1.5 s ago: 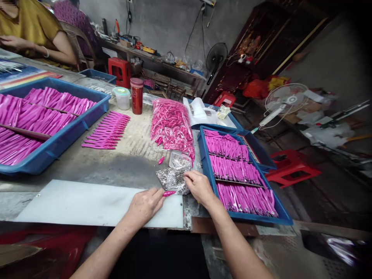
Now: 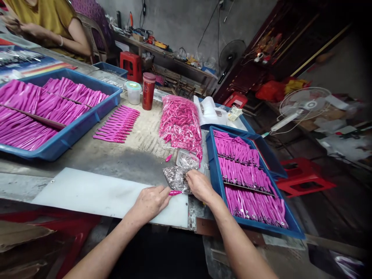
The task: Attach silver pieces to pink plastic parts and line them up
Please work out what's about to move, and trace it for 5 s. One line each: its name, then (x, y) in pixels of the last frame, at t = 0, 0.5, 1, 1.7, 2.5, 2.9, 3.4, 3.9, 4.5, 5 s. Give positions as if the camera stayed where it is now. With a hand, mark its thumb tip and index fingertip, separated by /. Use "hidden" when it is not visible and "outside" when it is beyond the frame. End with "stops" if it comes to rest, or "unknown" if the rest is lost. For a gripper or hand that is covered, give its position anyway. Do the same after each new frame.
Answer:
right hand: (188, 176)/(187, 180) (187, 177)/(187, 181) (188, 176)/(186, 181) (186, 190)/(186, 198) (185, 203)/(184, 209) (182, 196)/(182, 203) (178, 192)/(178, 199) (177, 192)/(177, 197) (187, 178)/(186, 181) (186, 177)/(184, 180)

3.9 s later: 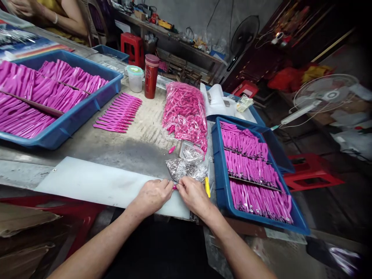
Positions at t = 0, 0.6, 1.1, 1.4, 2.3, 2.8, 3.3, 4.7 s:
right hand: (179, 184)/(180, 189) (190, 170)/(188, 174) (189, 170)/(187, 172) (191, 168)/(188, 172) (180, 186)/(177, 190) (181, 188)/(179, 194) (180, 188)/(179, 195) (184, 181)/(183, 186)

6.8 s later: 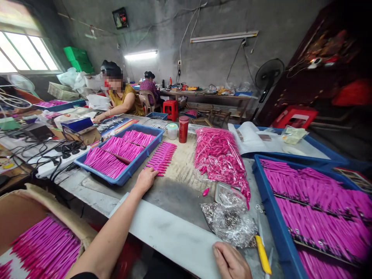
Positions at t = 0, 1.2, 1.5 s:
left hand: (155, 175)/(156, 176) (191, 212)/(191, 210) (191, 212)/(191, 210)

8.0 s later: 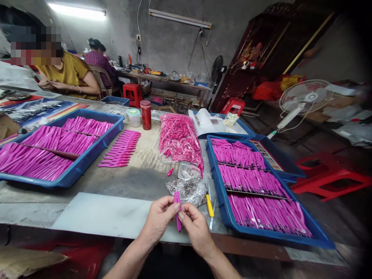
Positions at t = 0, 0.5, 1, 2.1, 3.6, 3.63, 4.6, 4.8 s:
pink plastic compass legs: (178, 210) (178, 211) (177, 211) (179, 202) (176, 199) (176, 199) (181, 203) (180, 201)
left hand: (183, 205)/(181, 207) (182, 205)/(181, 208) (183, 205)/(180, 208) (183, 197)/(181, 202) (180, 194)/(176, 201) (181, 194)/(176, 201) (185, 203)/(185, 210) (185, 203)/(186, 199)
right hand: (179, 212)/(179, 218) (179, 212)/(180, 218) (179, 212)/(180, 219) (179, 203)/(181, 210) (179, 185)/(178, 189) (179, 186)/(178, 190) (183, 193)/(186, 202) (185, 191)/(185, 199)

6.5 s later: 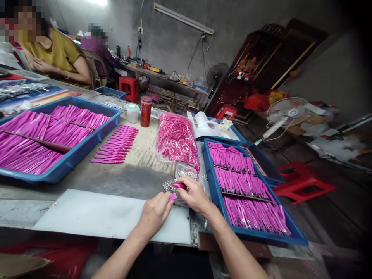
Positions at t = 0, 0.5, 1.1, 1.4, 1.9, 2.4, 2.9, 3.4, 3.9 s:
pink plastic compass legs: (171, 198) (177, 206) (180, 212) (180, 215) (180, 217) stops
small dark pink plastic cap: (179, 186) (188, 201) (189, 212) (186, 215) (188, 216) stops
left hand: (171, 200)/(172, 198) (177, 208)/(176, 205) (178, 213)/(178, 208) (181, 216)/(179, 216) (180, 219)/(178, 220) (183, 222)/(180, 222) (184, 224)/(181, 222) (184, 223)/(181, 221) (182, 220)/(181, 218)
right hand: (180, 187)/(175, 187) (189, 202)/(184, 199) (191, 207)/(197, 219) (187, 211)/(193, 222) (186, 221)/(183, 217) (187, 222)/(181, 220) (189, 222)/(183, 220) stops

